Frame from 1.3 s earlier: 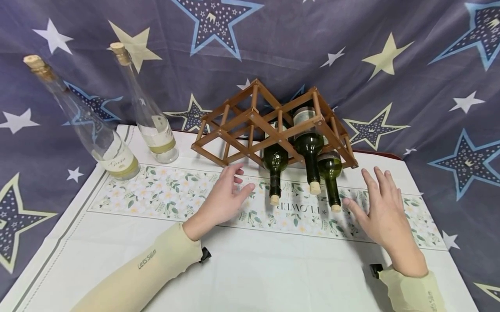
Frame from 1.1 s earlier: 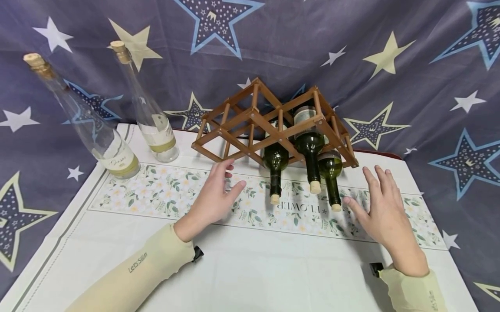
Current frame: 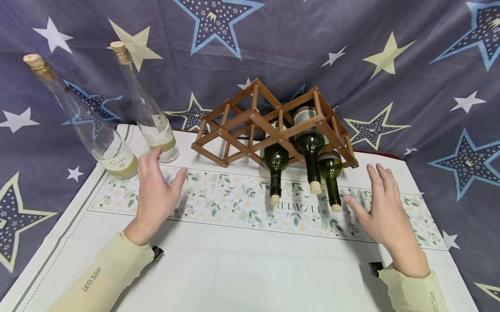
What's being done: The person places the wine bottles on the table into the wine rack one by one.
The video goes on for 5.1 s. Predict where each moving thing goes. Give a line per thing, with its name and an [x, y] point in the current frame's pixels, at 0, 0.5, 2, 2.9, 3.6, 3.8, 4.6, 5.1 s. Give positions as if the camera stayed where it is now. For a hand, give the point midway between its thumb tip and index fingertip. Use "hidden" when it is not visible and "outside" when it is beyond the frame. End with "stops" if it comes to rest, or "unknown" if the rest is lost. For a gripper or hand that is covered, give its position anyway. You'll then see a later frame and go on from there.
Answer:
left hand: [168, 158] [141, 155] [100, 147] [100, 140] [105, 140] [104, 140] [112, 142] [121, 144]

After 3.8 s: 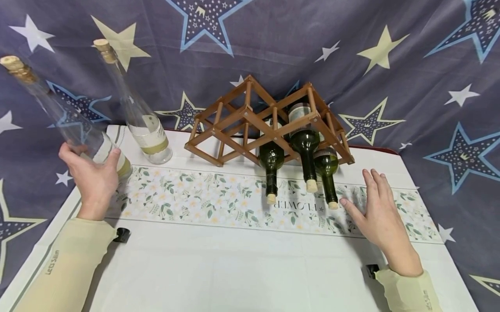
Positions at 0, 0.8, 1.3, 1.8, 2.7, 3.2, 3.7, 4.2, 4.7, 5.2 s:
clear glass wine bottle with cork: [77, 133] [83, 132] [85, 132] [94, 129] [110, 128] [126, 132] [139, 134] [150, 140] [160, 143] [169, 146]
left hand: [92, 143] [101, 145] [109, 146] [124, 149] [142, 146] [157, 148] [169, 150] [179, 152] [186, 155] [195, 155]

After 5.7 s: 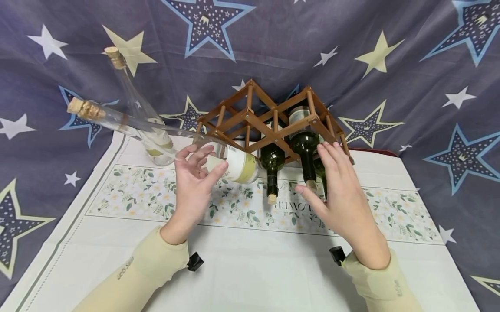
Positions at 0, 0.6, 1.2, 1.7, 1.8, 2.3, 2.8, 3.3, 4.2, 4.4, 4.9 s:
clear glass wine bottle with cork: [181, 147] [192, 150] [202, 153] [209, 155] [210, 156] [213, 156] [216, 155] [223, 156] [238, 154] [242, 154] [246, 157]
left hand: [206, 155] [213, 157] [222, 159] [228, 162] [228, 162] [231, 163] [233, 160] [230, 164] [219, 168] [216, 169] [207, 167]
right hand: [301, 165] [283, 167] [268, 170] [258, 170] [257, 170] [256, 170] [259, 168] [267, 165] [281, 162] [285, 161] [290, 163]

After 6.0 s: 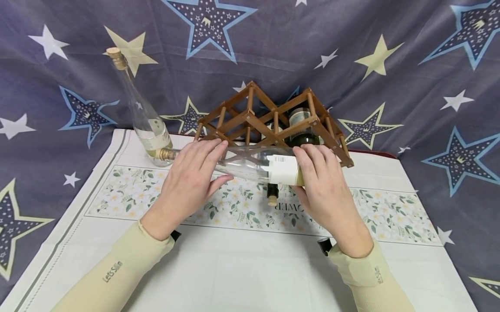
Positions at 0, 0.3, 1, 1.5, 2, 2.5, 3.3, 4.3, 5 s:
clear glass wine bottle with cork: [245, 164] [244, 165] [239, 168] [232, 169] [222, 170] [213, 174] [197, 180] [185, 186] [182, 187]
left hand: [224, 159] [221, 161] [216, 166] [209, 168] [201, 171] [193, 175] [177, 185] [167, 193] [162, 195]
right hand: [289, 167] [286, 167] [281, 166] [283, 167] [293, 167] [311, 171] [331, 178] [348, 190] [346, 195]

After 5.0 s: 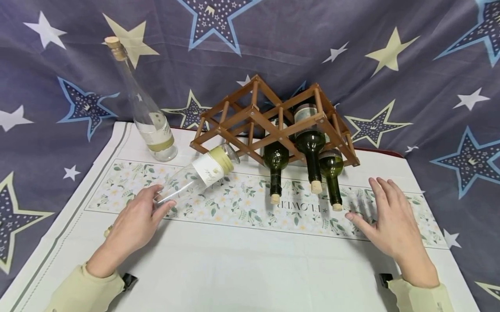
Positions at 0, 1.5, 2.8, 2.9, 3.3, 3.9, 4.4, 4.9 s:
clear glass wine bottle with cork: [184, 184] [189, 182] [197, 188] [198, 188] [203, 187] [208, 182] [212, 177] [216, 170]
left hand: [163, 192] [170, 197] [180, 203] [181, 204] [184, 203] [192, 198] [197, 193] [201, 188]
right hand: [351, 195] [345, 202] [341, 206] stops

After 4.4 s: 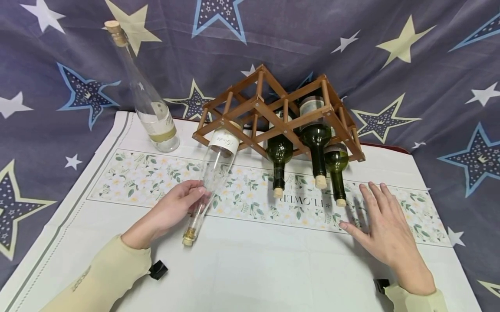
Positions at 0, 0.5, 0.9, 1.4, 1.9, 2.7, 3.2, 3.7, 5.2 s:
clear glass wine bottle with cork: [215, 170] [219, 163] [221, 157] [222, 151] [223, 146] stops
left hand: [199, 186] [203, 180] [206, 174] [209, 167] [214, 164] [216, 158] [217, 156] [216, 157] [171, 141]

